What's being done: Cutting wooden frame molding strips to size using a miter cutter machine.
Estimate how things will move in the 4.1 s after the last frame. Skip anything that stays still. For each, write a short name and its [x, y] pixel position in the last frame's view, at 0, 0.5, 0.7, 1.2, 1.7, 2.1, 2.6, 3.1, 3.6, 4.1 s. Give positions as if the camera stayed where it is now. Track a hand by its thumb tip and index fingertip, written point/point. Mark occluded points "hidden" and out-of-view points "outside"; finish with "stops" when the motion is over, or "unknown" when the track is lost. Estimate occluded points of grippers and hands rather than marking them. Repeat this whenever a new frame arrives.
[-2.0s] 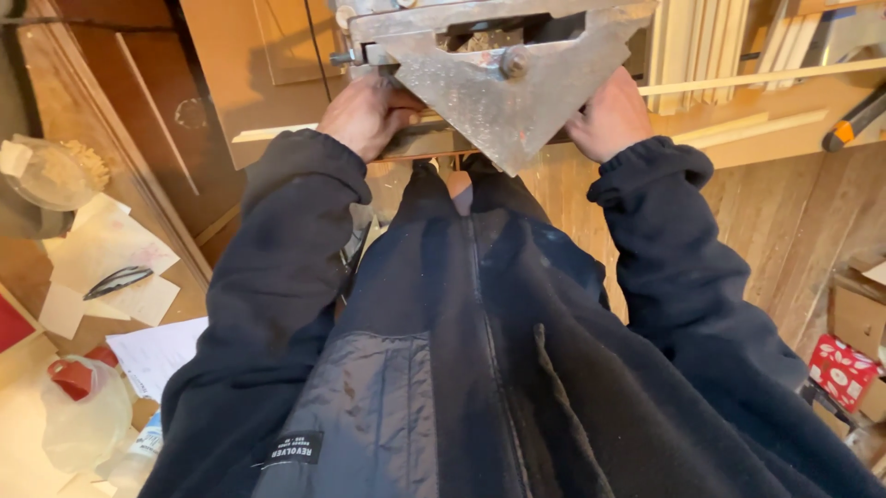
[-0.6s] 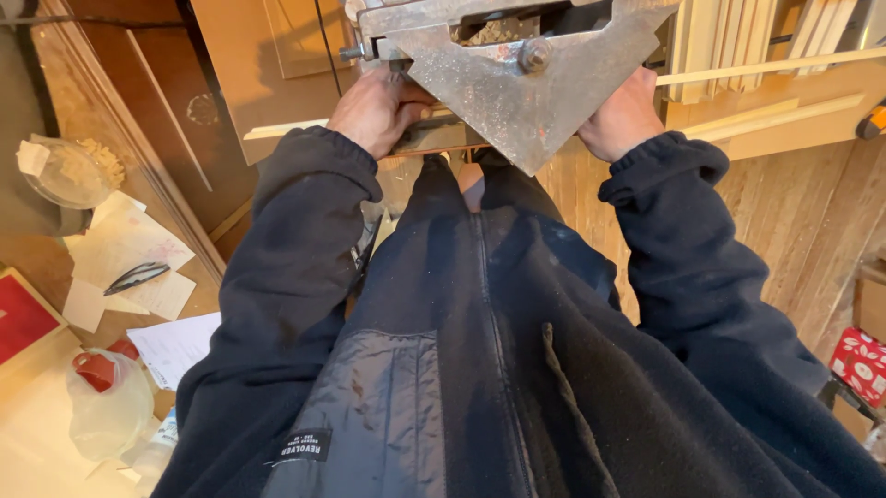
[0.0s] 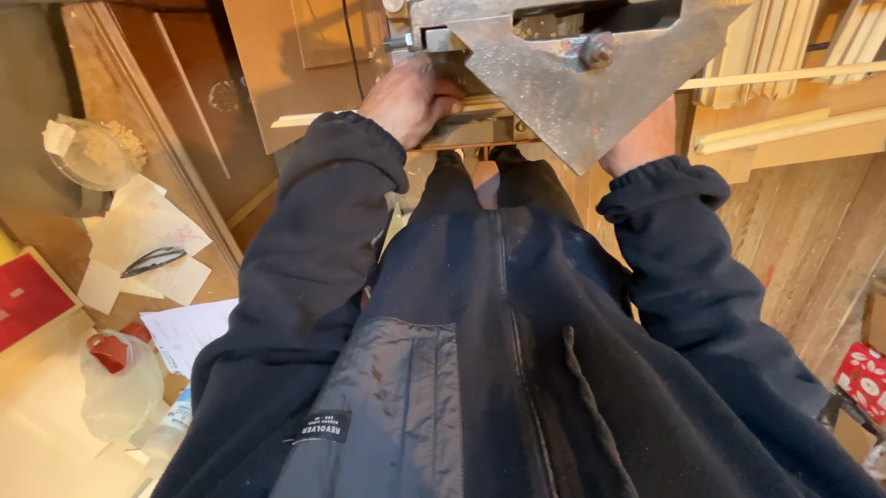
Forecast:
long wooden molding strip: [782, 76] hidden hidden hidden [716, 68] [716, 65] [720, 63] stops
short mitered wooden molding strip: [404, 111] [399, 108] [397, 114] [388, 114] [388, 110] [385, 109] stops
left hand: [454, 104]/[455, 97] [445, 102]/[445, 96] [441, 105]/[444, 97] [441, 102]/[438, 95] stops
right hand: [581, 107]/[590, 80] [596, 98]/[610, 79] [572, 98]/[589, 73] [576, 93]/[587, 72] [566, 97]/[577, 70] [571, 98]/[574, 72] [568, 96]/[579, 65] stops

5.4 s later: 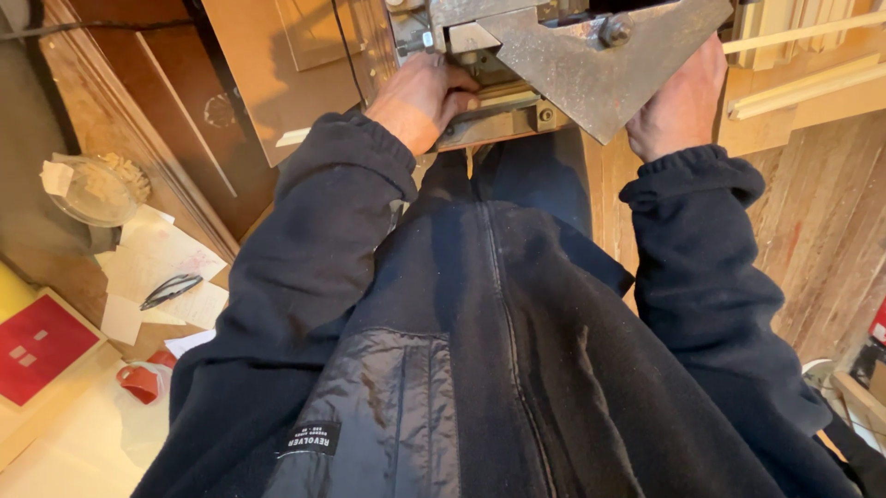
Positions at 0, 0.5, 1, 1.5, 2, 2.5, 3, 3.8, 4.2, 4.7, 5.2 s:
long wooden molding strip: [803, 32] [803, 37] [812, 34] [805, 30] [809, 27] [783, 40] hidden hidden [780, 34] [803, 32] [822, 32]
short mitered wooden molding strip: [413, 113] [412, 115] [413, 116] [410, 113] [415, 111] [462, 106] hidden hidden [423, 119] stops
right hand: [620, 80]/[637, 34] [620, 81]/[639, 33] [618, 83]/[637, 35] [610, 78]/[632, 35] [619, 83]/[626, 55] [615, 92]/[633, 66] [616, 95]/[633, 68] [611, 93]/[634, 71] [616, 94]/[622, 66] stops

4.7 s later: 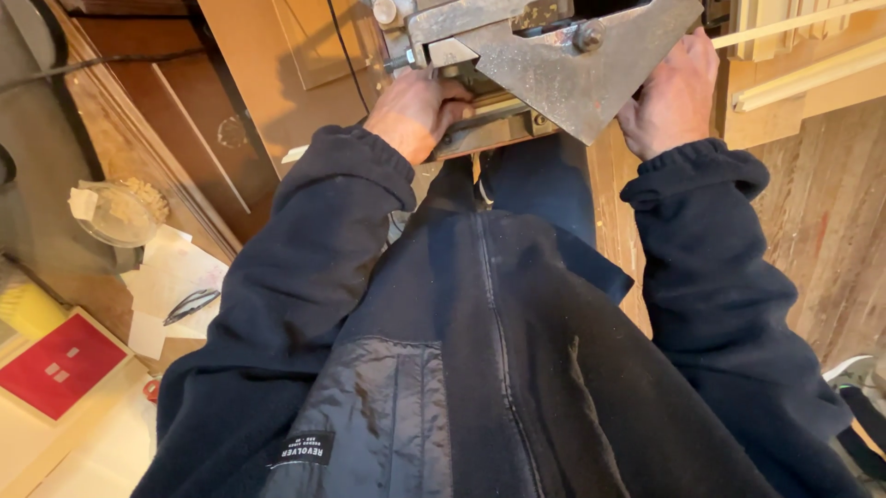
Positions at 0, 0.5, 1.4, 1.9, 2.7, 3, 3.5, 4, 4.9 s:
long wooden molding strip: [792, 24] [812, 23] [803, 16] outside outside outside outside stops
short mitered wooden molding strip: [408, 123] [409, 125] [409, 114] [416, 119] [426, 126] [422, 125] [417, 120] [420, 126] [417, 127]
small wood offcut: hidden hidden hidden hidden hidden hidden [846, 61] [576, 184] [550, 137]
left hand: [467, 106]/[464, 102] [467, 107]/[466, 104] [465, 95]/[463, 84] [459, 87]/[467, 83] [466, 109]/[464, 101] [471, 112]/[471, 103] [469, 106]/[469, 99] [471, 109]/[472, 103] [475, 110]/[472, 97]
right hand: [617, 93]/[619, 67] [609, 94]/[614, 67] [616, 60]/[626, 32] [610, 72]/[621, 33] [678, 50]/[674, 27] [698, 44]/[702, 27] [805, 65]/[818, 67] [557, 166]/[564, 166] [536, 144]/[537, 140]

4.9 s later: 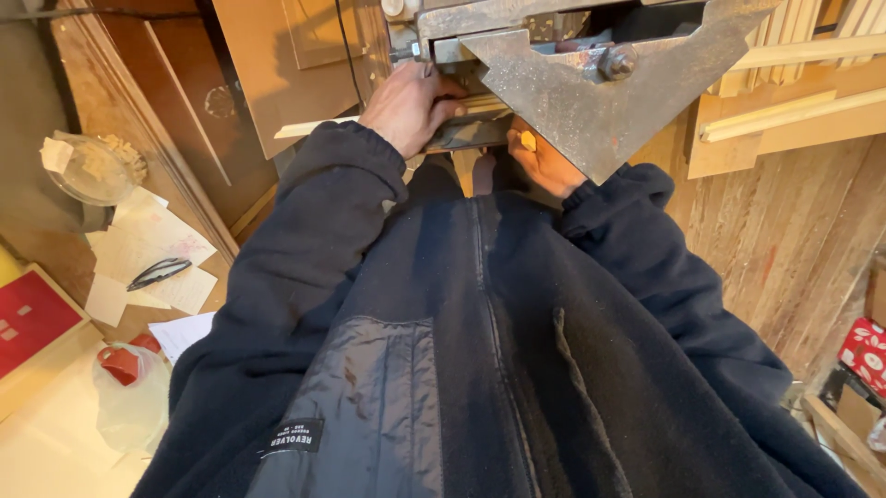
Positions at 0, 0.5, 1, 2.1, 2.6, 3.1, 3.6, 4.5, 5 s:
short mitered wooden molding strip: [401, 115] [399, 114] [403, 113] [407, 114] [408, 118] hidden hidden [425, 117] [420, 116]
small wood offcut: [527, 140] [524, 139] [525, 217] [457, 163] [460, 160] [453, 151] [444, 158] stops
left hand: [460, 105]/[458, 93] [459, 104]/[456, 96] [461, 103]/[457, 98] [462, 103]/[452, 96] [455, 108]/[455, 101] [456, 108]/[455, 98] [456, 109]/[451, 99] [397, 124]/[408, 105] [380, 124]/[396, 108]
right hand: [514, 145]/[515, 141] [510, 136]/[510, 135] [515, 184]/[507, 178] [462, 153]/[481, 93] [464, 151]/[480, 96] [464, 157]/[478, 100] [461, 150]/[473, 87] [462, 152]/[473, 97] [459, 161]/[472, 96]

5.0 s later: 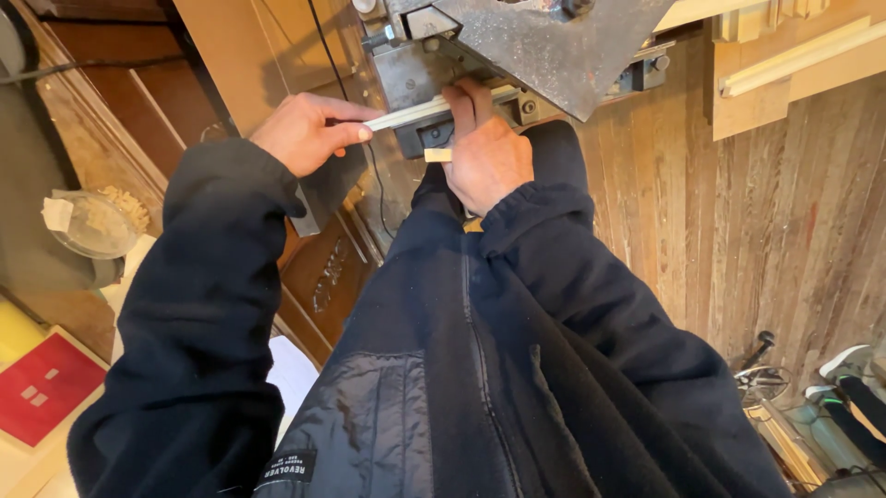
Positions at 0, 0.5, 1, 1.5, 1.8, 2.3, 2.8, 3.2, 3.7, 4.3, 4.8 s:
short mitered wooden molding strip: [401, 118] [402, 118] [405, 123] [391, 126] [387, 114] [311, 150] [273, 189] [239, 198] [430, 257] [561, 335] [530, 296]
short wooden molding strip: hidden hidden hidden hidden hidden hidden hidden hidden hidden [563, 324] [552, 290]
small wood offcut: [438, 155] [439, 156] [442, 159] [426, 156] [427, 142] [439, 157] [448, 166] [449, 197] [553, 244] [635, 278] [583, 330]
left hand: [363, 132]/[377, 113] [367, 132]/[379, 114] [366, 130]/[378, 114] [360, 133]/[374, 117] [362, 140]/[376, 124] [266, 183]/[286, 167] [267, 229]/[289, 227] [231, 226]/[266, 207] [392, 303]/[318, 262] [525, 343]/[507, 334] [570, 351]/[576, 328]
right hand: [448, 156]/[450, 87] [445, 152]/[453, 90] [453, 152]/[454, 96] [440, 158]/[444, 96] [445, 146]/[446, 90] [455, 149]/[444, 102] [453, 146]/[452, 124] [432, 173]/[444, 156] [512, 248]/[511, 238] [603, 280]/[589, 269] [560, 341]/[547, 306]

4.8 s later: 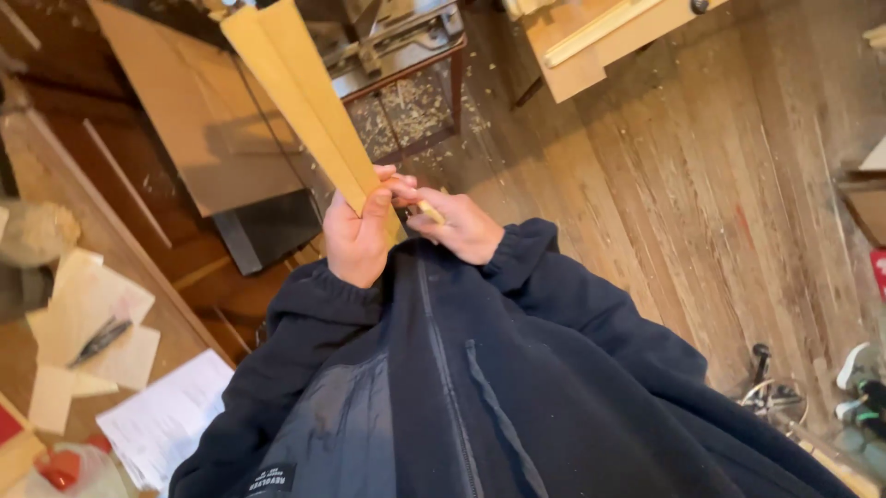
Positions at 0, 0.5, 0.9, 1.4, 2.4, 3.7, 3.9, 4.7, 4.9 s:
short mitered wooden molding strip: [316, 118] [380, 35] [451, 21] [481, 13] [481, 16] [490, 24] [487, 33] [544, 23] [554, 4]
short wooden molding strip: [334, 111] [646, 56] [653, 71] [654, 46] [636, 3] outside stops
small wood offcut: [432, 212] [588, 117] [627, 107] [629, 81] [604, 37] outside outside outside outside
left hand: [387, 190]/[392, 173] [418, 112]/[426, 93] [460, 67]/[466, 57] [486, 38]/[488, 31] [488, 41]/[490, 38] [488, 48]/[489, 39] [486, 63]/[483, 54] [497, 56]/[495, 34] [502, 46]/[504, 2]
right hand: [409, 221]/[392, 192] [570, 110]/[560, 116] [610, 106]/[605, 118] [614, 81]/[608, 97] [597, 36]/[596, 51] outside outside outside outside

